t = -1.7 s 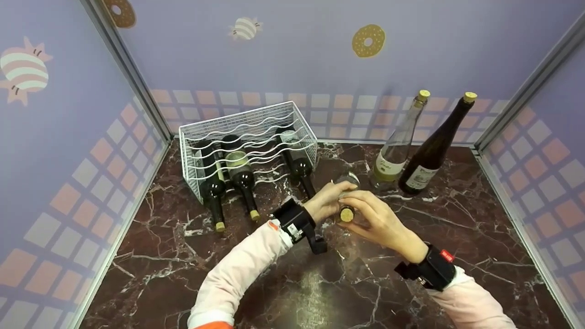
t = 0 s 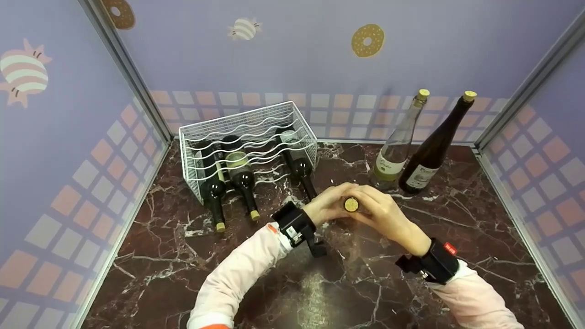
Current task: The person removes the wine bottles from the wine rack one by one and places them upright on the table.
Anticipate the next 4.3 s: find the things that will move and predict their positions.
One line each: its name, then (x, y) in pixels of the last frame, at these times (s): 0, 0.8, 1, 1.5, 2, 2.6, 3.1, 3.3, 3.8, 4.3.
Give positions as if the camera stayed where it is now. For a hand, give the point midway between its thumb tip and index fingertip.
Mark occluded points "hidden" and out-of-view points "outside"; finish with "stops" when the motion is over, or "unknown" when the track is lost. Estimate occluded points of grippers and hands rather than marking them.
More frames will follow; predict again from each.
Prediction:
clear wine bottle: (350, 199) (359, 180) (359, 173) (360, 160) (359, 152) stops
left hand: (356, 185) (336, 186) (333, 190) (329, 193) (328, 194) (328, 196) stops
right hand: (344, 198) (361, 157) (363, 144) (365, 121) (363, 110) (361, 107) stops

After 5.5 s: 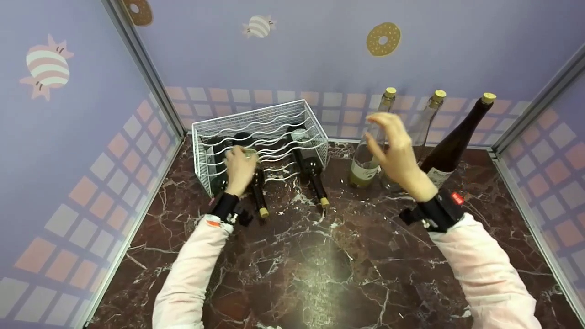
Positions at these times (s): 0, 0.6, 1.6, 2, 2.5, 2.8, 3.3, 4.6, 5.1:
dark wine bottle with white label: (308, 158) (308, 158) (308, 158) (308, 158) (308, 158) (307, 158) (306, 160) (309, 172) (312, 179)
left hand: (248, 150) (193, 154) (193, 160) stops
right hand: (364, 122) (332, 162) (321, 172) (318, 174) (313, 181) (310, 185) (311, 183) (332, 195) (349, 194)

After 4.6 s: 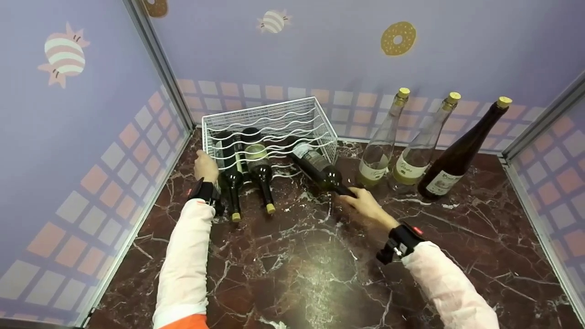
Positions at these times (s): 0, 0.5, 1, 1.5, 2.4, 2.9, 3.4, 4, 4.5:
dark wine bottle with white label: (318, 169) (321, 177) (335, 183) (342, 181) (346, 190) (346, 189) (347, 195) (345, 189) (338, 181)
left hand: (202, 154) (202, 154) (202, 154) (202, 153) (320, 162) (339, 189) (341, 195) (340, 189) (339, 179)
right hand: (339, 193) (356, 193) (370, 186) (377, 179) (383, 179) (381, 180) (378, 183) (356, 155) (371, 120)

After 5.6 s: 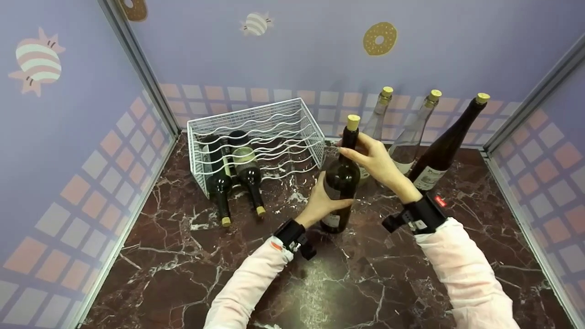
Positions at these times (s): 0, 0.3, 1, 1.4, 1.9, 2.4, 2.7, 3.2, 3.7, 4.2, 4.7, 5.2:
dark wine bottle with white label: (341, 181) (341, 181) (343, 181) (347, 180) (369, 181) (405, 179) (421, 178) (437, 180) (443, 182) (445, 184) stops
left hand: (341, 183) (341, 183) (343, 182) (344, 182) (331, 175) (318, 176) (316, 177) (312, 179) stops
right hand: (338, 141) (338, 141) (342, 144) (349, 142) (374, 142) (415, 142) (433, 143) (452, 146) (462, 149) stops

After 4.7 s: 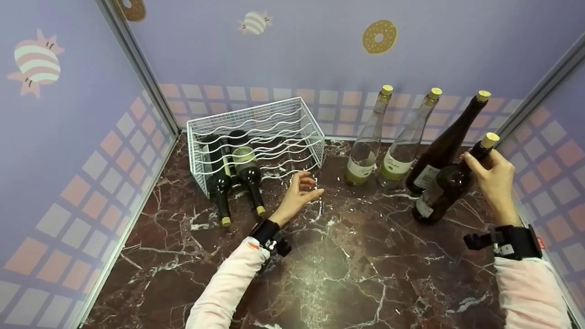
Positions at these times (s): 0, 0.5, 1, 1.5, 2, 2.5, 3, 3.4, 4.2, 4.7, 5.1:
left hand: (312, 179) (311, 178) (286, 159) (229, 142) (195, 150) (190, 159) stops
right hand: (465, 151) (466, 151) (466, 152) (467, 150) (511, 133) (417, 138) (320, 155) (286, 174) (263, 189) (251, 193) (246, 195)

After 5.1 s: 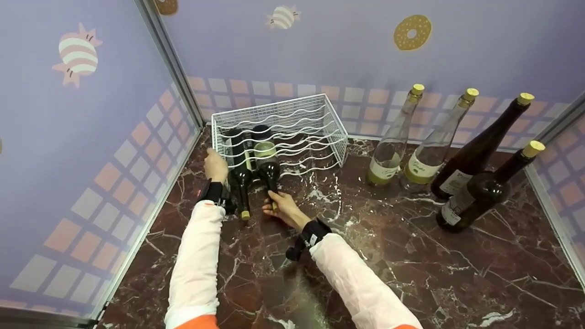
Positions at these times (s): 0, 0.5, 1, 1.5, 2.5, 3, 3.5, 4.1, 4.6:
dark wine bottle with green label: (267, 163) (270, 164) (274, 164) (285, 171) (310, 171) (325, 172) (334, 171) (337, 172) (341, 176)
left hand: (213, 153) (212, 152) (213, 152) (213, 153) (213, 153) (213, 153) (216, 148) (291, 150) (331, 174)
right hand: (266, 190) (271, 190) (280, 190) (300, 192) (346, 178) (364, 172) (368, 168) stops

